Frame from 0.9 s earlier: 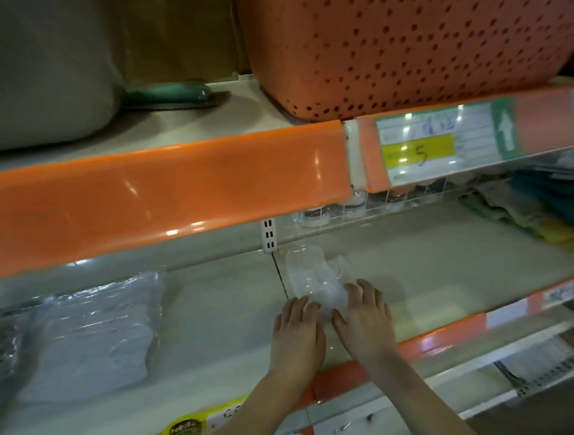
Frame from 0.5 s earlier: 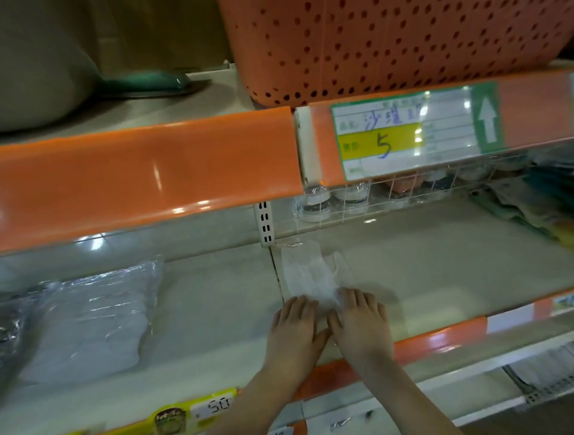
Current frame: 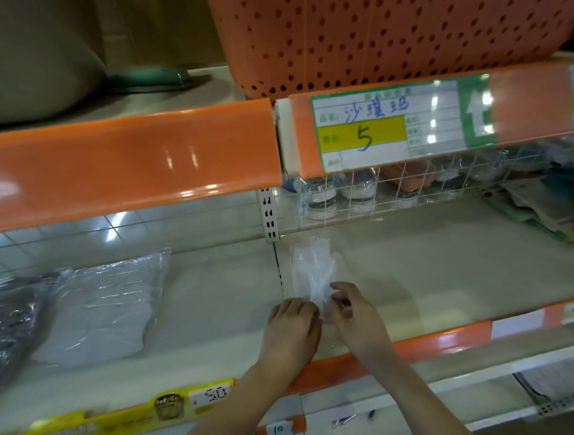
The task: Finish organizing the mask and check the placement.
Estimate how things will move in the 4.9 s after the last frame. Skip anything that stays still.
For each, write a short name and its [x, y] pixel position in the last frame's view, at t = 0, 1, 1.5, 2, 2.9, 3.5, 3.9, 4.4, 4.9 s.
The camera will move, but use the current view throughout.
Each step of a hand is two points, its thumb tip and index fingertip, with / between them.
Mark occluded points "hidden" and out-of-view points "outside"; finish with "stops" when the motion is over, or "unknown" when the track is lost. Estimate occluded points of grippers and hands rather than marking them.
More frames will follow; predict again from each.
white face mask in clear wrapper: [321, 280] [183, 282] [148, 294] [107, 314] [90, 343] [91, 332] [91, 324] [91, 332] [91, 332]
left hand: [316, 324]/[317, 324] [158, 280]/[179, 270] [123, 336]/[137, 309] [93, 375]/[103, 371] [94, 396]/[97, 367] [84, 356]/[99, 353] [93, 354]/[98, 334] [150, 352]/[158, 350] [243, 345]/[250, 338]
right hand: [328, 301]/[326, 289] [170, 313]/[176, 277] [169, 298]/[169, 281] [133, 316]/[129, 298] [118, 345]/[148, 313] [120, 385]/[127, 355] [117, 368]/[125, 348] [157, 333]/[155, 321] [295, 329]/[294, 309]

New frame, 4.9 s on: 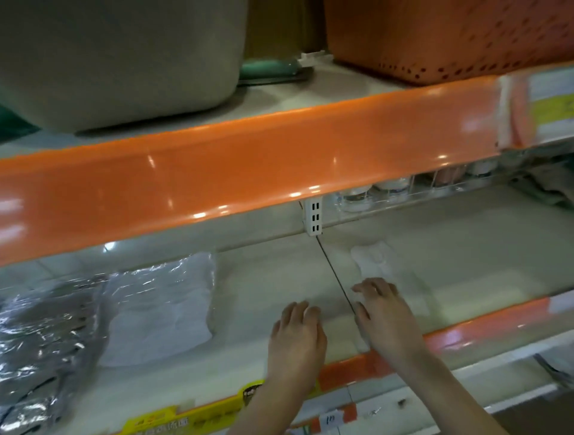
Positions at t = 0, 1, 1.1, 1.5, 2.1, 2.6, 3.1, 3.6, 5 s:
white face mask in clear wrapper: [381, 278] [366, 283] [363, 278] [341, 272] [200, 313] [153, 332] [154, 336] [157, 336] [161, 329]
left hand: [318, 334]/[319, 328] [374, 315]/[366, 296] [382, 311]/[366, 284] [326, 296]/[336, 293] [162, 320]/[155, 302] [88, 336]/[97, 305] [160, 370]/[164, 358] [168, 383]/[170, 354] [141, 382]/[148, 365]
right hand: [360, 317]/[356, 298] [383, 294]/[375, 289] [378, 285]/[371, 286] [347, 292]/[336, 285] [257, 307]/[253, 308] [205, 327]/[194, 327] [192, 345]/[186, 340] [186, 349]/[175, 340] [206, 349]/[192, 346]

